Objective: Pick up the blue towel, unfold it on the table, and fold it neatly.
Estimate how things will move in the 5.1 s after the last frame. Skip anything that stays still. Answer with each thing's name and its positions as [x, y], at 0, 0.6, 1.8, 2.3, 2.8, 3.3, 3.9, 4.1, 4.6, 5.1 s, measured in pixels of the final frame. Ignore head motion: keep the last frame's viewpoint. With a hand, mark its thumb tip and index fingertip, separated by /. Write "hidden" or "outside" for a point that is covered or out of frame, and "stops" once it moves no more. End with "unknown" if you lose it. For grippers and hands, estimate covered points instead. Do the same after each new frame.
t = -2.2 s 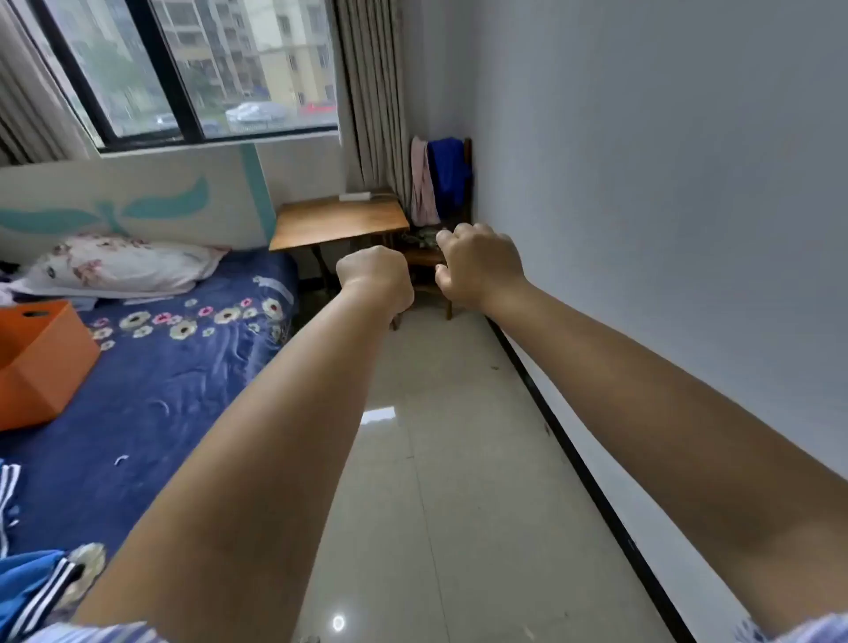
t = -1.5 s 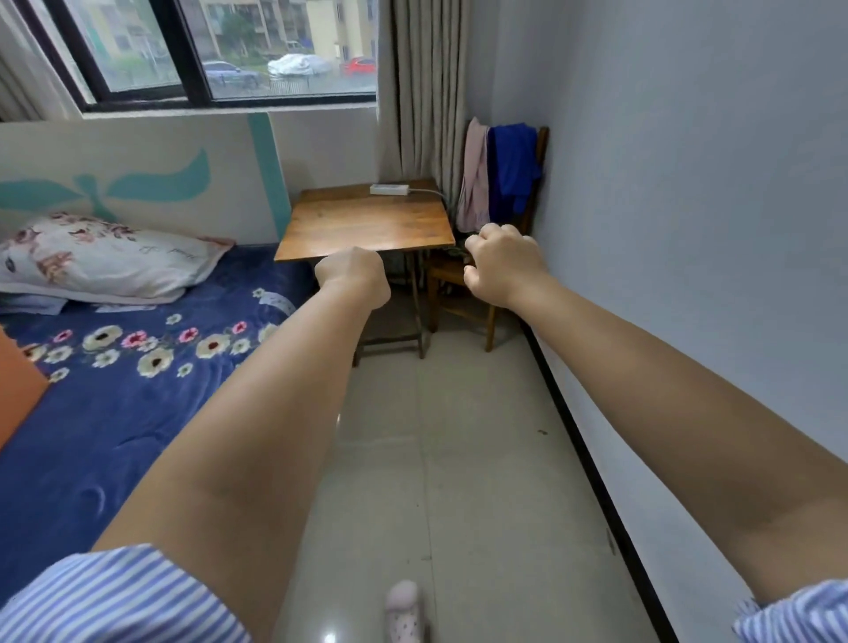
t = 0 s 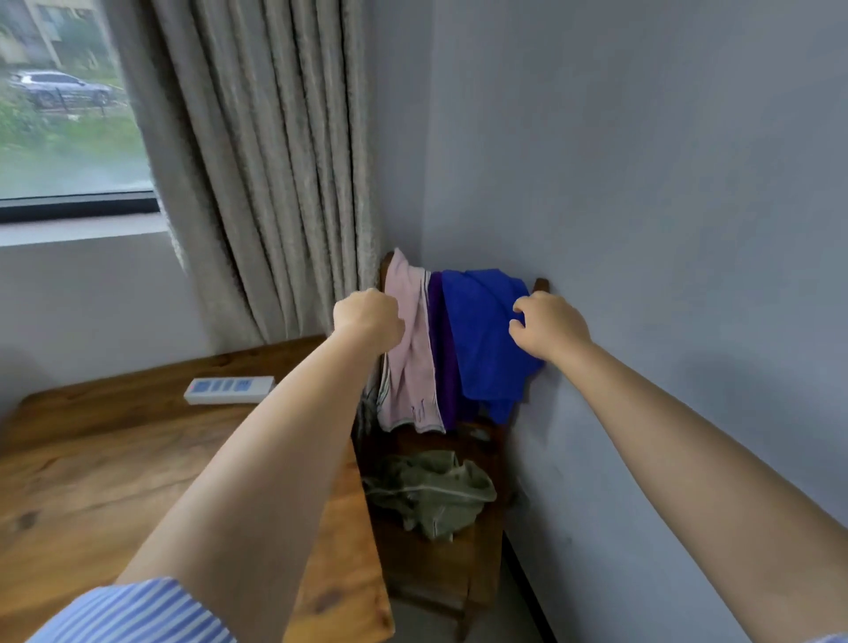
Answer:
blue towel: [488, 331] [484, 321] [328, 286] [122, 496] [43, 482] [121, 540] [165, 530] [227, 528] [211, 536] [154, 496]
left hand: [394, 311]/[380, 315] [458, 278]/[440, 289] [246, 234]/[266, 250] outside/[4, 452] outside [47, 586]/[47, 605] [71, 523]/[88, 521] [115, 520]/[124, 529] [136, 497]/[137, 472] outside
right hand: [516, 317]/[519, 311] [493, 276]/[505, 272] [357, 221]/[358, 226] [135, 382]/[129, 383] [72, 401]/[66, 403] [151, 537]/[167, 524] [206, 490]/[209, 498] [271, 522]/[276, 532] [240, 512]/[265, 504] [234, 497]/[241, 499]

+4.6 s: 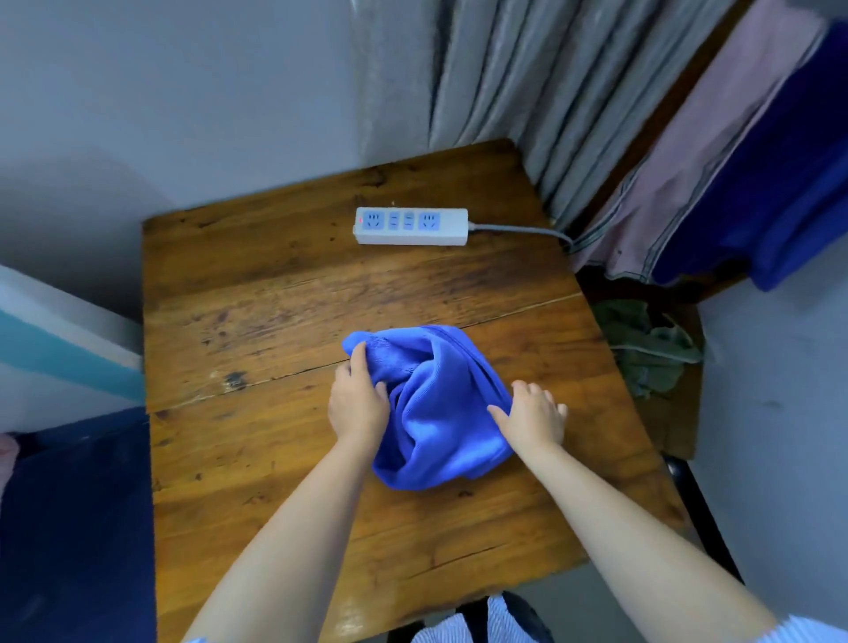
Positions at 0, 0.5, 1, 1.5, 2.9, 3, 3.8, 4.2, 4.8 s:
blue towel: [433, 404] [369, 375] [383, 439] [390, 435] [304, 411] [304, 400] [86, 216] [233, 363] [293, 438]
left hand: [376, 382]/[359, 348] [229, 434]/[222, 430] [300, 438]/[300, 434] [343, 483]/[347, 489] [130, 337]/[131, 341] [133, 329]/[118, 355] outside [71, 478]/[65, 487] [191, 593]/[201, 596]
right hand: [495, 401]/[513, 388] [501, 392]/[498, 388] [493, 450]/[490, 455] [503, 442]/[503, 453] [447, 221]/[436, 230] [436, 188]/[421, 199] outside [420, 298]/[409, 315] [461, 459]/[457, 469]

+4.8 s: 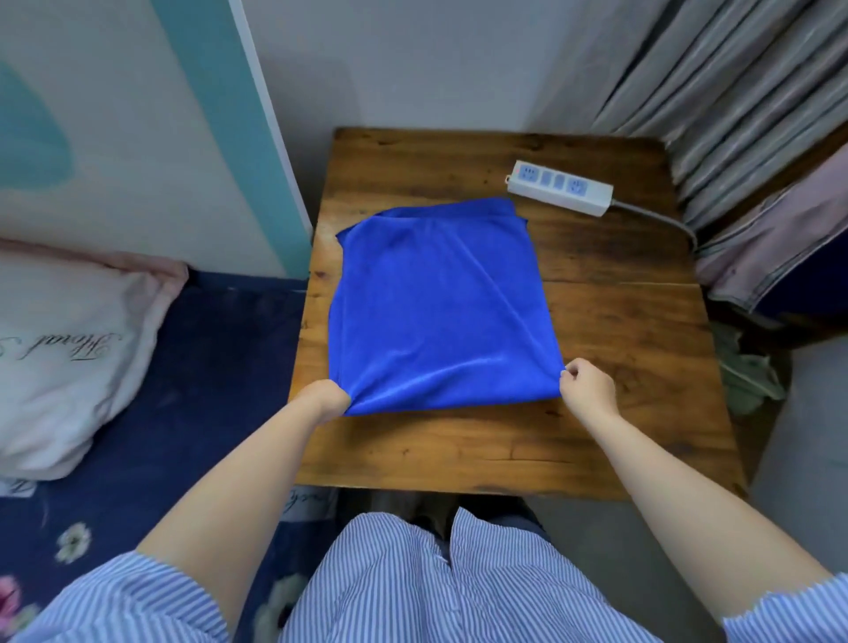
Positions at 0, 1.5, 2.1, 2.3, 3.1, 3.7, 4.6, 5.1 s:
blue towel: [441, 312] [448, 335] [440, 323] [439, 323] [440, 337] [438, 333] [469, 87] [439, 292]
left hand: [337, 399]/[339, 407] [395, 249]/[403, 245] [354, 243]/[350, 250] [356, 244]/[353, 252] [327, 234]/[325, 246] [303, 217]/[308, 217] outside [299, 374]/[310, 362]
right hand: [569, 374]/[564, 381] [510, 239]/[504, 239] [503, 225]/[500, 228] [497, 222]/[495, 222] [508, 209]/[503, 216] [528, 228]/[527, 214] outside [572, 424]/[560, 394]

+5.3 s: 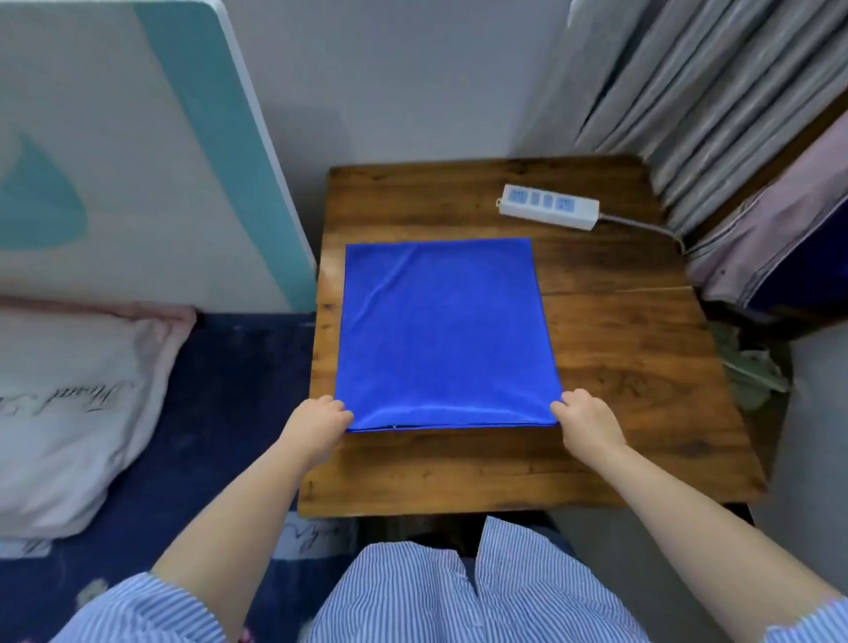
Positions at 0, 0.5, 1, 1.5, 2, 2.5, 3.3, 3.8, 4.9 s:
blue towel: [444, 334] [447, 352] [449, 355] [449, 355] [453, 344] [453, 325] [458, 335] [458, 348] [457, 358]
left hand: [332, 421]/[341, 417] [310, 514]/[333, 481] [368, 404]/[370, 409] [409, 294]/[402, 276] [372, 266]/[365, 251] [359, 244]/[359, 245] [363, 353]/[362, 349] [339, 427]/[362, 395] [434, 379]/[418, 354]
right hand: [596, 471]/[575, 443] [584, 455]/[574, 462] [533, 395]/[534, 397] [439, 336]/[441, 336] [521, 258]/[526, 241] [532, 233]/[527, 236] [578, 329]/[572, 335] [576, 374]/[575, 383] [474, 406]/[473, 398]

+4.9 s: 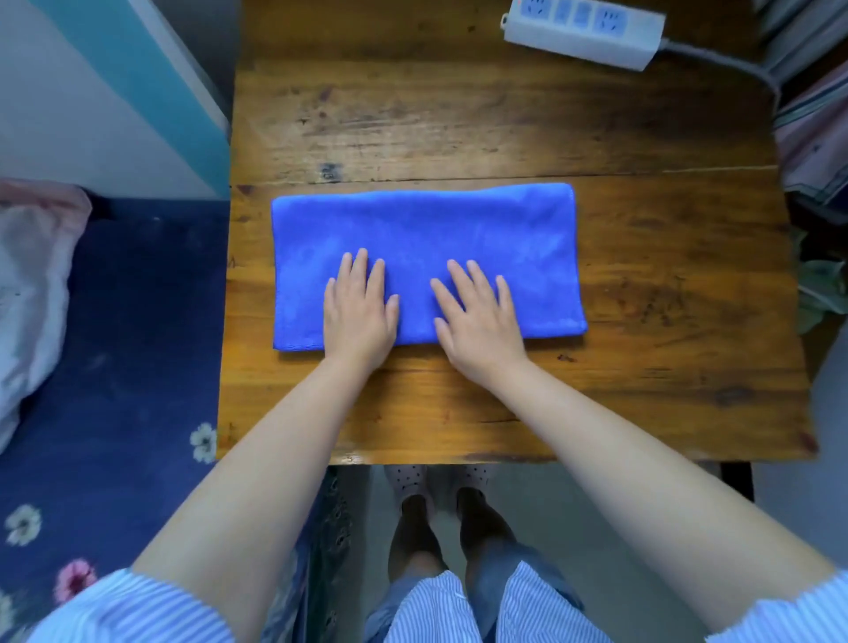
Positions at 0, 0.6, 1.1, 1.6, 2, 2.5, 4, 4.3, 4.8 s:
blue towel: [428, 265] [428, 265] [420, 265] [419, 266] [374, 263] [333, 262] [339, 267] [345, 271] [328, 264]
left hand: [391, 294]/[372, 257] [452, 239]/[435, 194] [454, 239]/[437, 194] [419, 282]/[396, 242] [312, 293]/[297, 257] [213, 319]/[212, 290] [331, 242]/[314, 193] [332, 247]/[313, 196] [324, 269]/[315, 220]
right hand: [442, 333]/[445, 319] [534, 286]/[590, 248] [539, 285]/[560, 290] [549, 287]/[564, 280] [418, 247]/[424, 252] [306, 340]/[308, 305] [393, 183]/[391, 187] [405, 176]/[395, 164] [378, 274]/[383, 266]

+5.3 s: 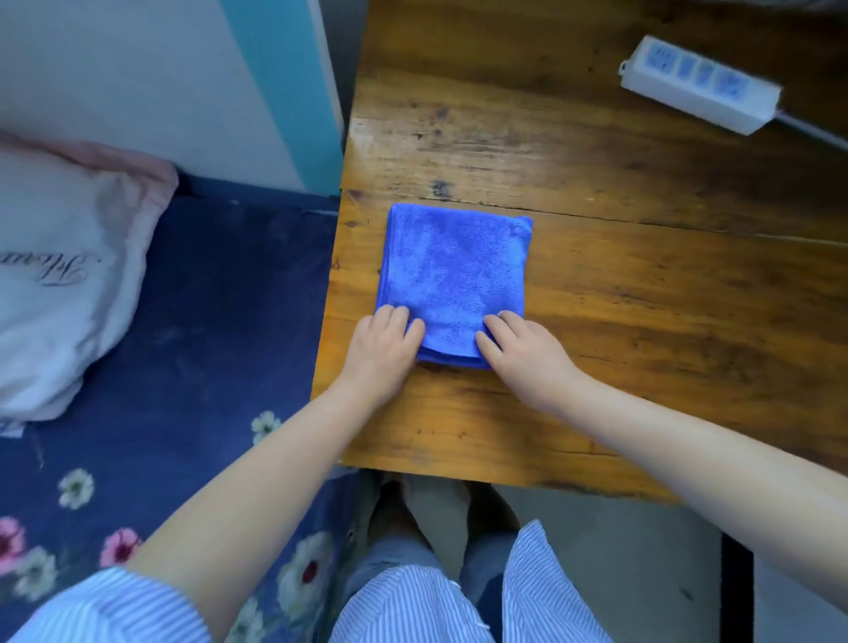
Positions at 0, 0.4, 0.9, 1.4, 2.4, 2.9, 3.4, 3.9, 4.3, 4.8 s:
blue towel: [454, 282] [454, 275] [326, 425] outside outside outside outside outside outside outside
left hand: [402, 354]/[407, 329] [409, 389]/[405, 345] [302, 488]/[291, 458] outside outside outside outside outside outside outside
right hand: [519, 362]/[500, 350] [507, 350]/[503, 348] [400, 407]/[351, 369] outside outside outside outside outside outside outside

